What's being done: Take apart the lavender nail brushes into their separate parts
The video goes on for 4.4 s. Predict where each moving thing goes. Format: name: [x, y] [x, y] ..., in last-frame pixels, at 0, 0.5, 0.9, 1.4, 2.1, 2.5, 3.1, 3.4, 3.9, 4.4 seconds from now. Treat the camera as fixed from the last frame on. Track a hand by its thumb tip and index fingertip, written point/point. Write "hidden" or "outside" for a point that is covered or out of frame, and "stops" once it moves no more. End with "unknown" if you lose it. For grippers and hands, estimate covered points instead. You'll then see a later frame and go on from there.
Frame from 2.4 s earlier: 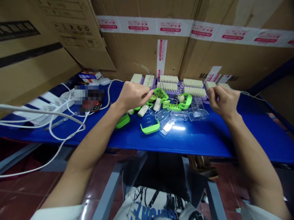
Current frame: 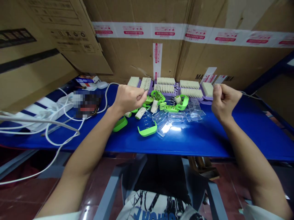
lavender nail brush body: [219, 90] [219, 90] [219, 90] [219, 90] [221, 91] [219, 87] [213, 72] [211, 74] [186, 88] [182, 93]
green end cap with spring: [169, 108] [169, 108] [169, 108] [161, 94] [147, 91] [148, 91] [155, 92] [155, 91] [162, 93] [163, 99]
left hand: [145, 92]/[133, 101] [150, 92]/[148, 93] [142, 89]/[143, 91] [167, 108]/[162, 80] [154, 95]/[151, 82] [156, 95]/[151, 82] [168, 104]/[156, 84] [166, 102]/[156, 83] [170, 109]/[163, 81] [173, 119]/[165, 89]
right hand: [215, 86]/[222, 101] [187, 97]/[188, 85] [171, 97]/[174, 96] [184, 84]/[185, 82] [218, 93]/[228, 87] unknown

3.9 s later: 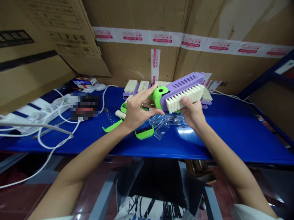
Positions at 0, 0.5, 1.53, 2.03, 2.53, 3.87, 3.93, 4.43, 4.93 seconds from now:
lavender nail brush body: [183, 93] [179, 97] [181, 96] [182, 97] [180, 97] [160, 93] [160, 92] [152, 83] [127, 74]
green end cap with spring: [159, 97] [161, 103] [159, 102] [162, 110] [162, 110] hidden hidden hidden [130, 99]
left hand: [167, 113]/[160, 85] [169, 122]/[162, 93] [167, 121]/[162, 90] [169, 128]/[169, 91] [169, 128]/[168, 91] [159, 112]/[159, 86] [158, 112]/[157, 82] [140, 97]/[147, 82] [108, 80]/[139, 78]
right hand: [178, 98]/[188, 82] [183, 91]/[181, 84] [185, 89]/[184, 88] [184, 92]/[185, 86] [182, 94]/[187, 80] [174, 108]/[178, 81] [186, 97]/[188, 84] [181, 99]/[180, 97] [175, 107]/[172, 103]

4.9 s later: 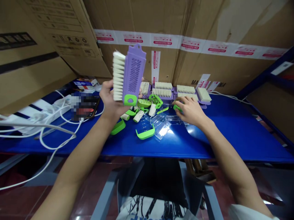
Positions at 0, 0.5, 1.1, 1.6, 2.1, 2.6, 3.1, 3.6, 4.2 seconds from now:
lavender nail brush body: [129, 75] [149, 86] [134, 80] [158, 100] [159, 106] [159, 104] [160, 105] stops
green end cap with spring: [130, 100] [133, 103] [137, 107] hidden hidden hidden hidden hidden hidden
cream roller with green end: hidden hidden [179, 102] [191, 93] [180, 102] [183, 102] [181, 101] [180, 99] [182, 102]
left hand: [110, 81]/[139, 79] [146, 100]/[144, 85] [139, 94]/[141, 82] [163, 114]/[157, 88] [161, 114]/[161, 94] [162, 113]/[162, 92] [164, 116]/[162, 93] [164, 116]/[164, 93] [167, 119]/[163, 94]
right hand: [174, 107]/[172, 103] [174, 105]/[173, 102] [179, 104]/[179, 99] [198, 88]/[192, 74] [179, 102]/[179, 91] [181, 100]/[180, 90] [181, 99]/[179, 91] [179, 98]/[176, 90] [179, 98]/[177, 92]

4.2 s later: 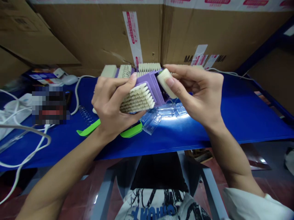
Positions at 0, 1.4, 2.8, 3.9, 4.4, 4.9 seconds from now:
lavender nail brush body: [142, 95] [168, 132] [175, 114] [175, 111] [179, 108] [173, 110]
cream roller with green end: [167, 84] [166, 109] [184, 93] [185, 93] [186, 87] [177, 88]
left hand: [154, 111]/[140, 75] [180, 119]/[193, 88] [199, 99]/[193, 95] [190, 94]/[189, 97] [153, 97]/[169, 91] [172, 122]/[178, 83]
right hand: [164, 78]/[161, 69] [167, 125]/[175, 96] [183, 111]/[194, 83] [182, 115]/[192, 87] [188, 113]/[199, 87] [203, 95]/[204, 83]

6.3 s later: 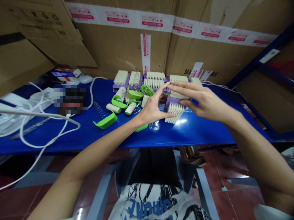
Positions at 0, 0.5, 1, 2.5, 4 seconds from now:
lavender nail brush body: [175, 109] [186, 88] [213, 87] hidden [205, 84]
lavender nail brush body: [196, 82] [196, 82] [196, 82] [181, 73] [128, 62]
cream roller with green end: [179, 95] [177, 67] hidden hidden hidden
clear plastic cover: [179, 94] [177, 64] hidden hidden hidden
left hand: [179, 118]/[173, 83] [162, 96]/[158, 71] [153, 92]/[158, 84] [160, 96]/[155, 74] [122, 74]/[113, 59]
right hand: [177, 108]/[170, 89] [180, 105]/[204, 76] [208, 88]/[216, 89] [191, 68]/[193, 61] [148, 93]/[148, 86]

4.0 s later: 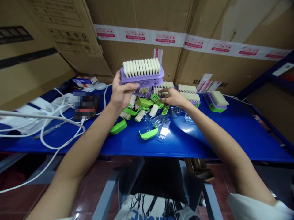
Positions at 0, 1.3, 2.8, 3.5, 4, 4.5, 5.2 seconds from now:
lavender nail brush body: [142, 73] [148, 80] [159, 90] [161, 93] [163, 93] [130, 82] [151, 99]
green end cap with spring: [157, 100] [202, 81] [185, 96] [185, 100] [175, 108] [121, 102] [139, 116]
cream roller with green end: [154, 110] [154, 110] [154, 110] [154, 110] [154, 110] [154, 110] [181, 86]
left hand: [137, 84]/[130, 71] [143, 92]/[140, 77] [154, 100]/[148, 81] [157, 109]/[147, 87] [157, 103]/[151, 83] [118, 64]/[135, 66] [144, 89]/[153, 73]
right hand: [158, 102]/[158, 95] [201, 84]/[201, 83] [181, 105]/[183, 86] [180, 111]/[177, 88] [177, 114]/[172, 91] [169, 107]/[163, 106] [180, 83]/[177, 74]

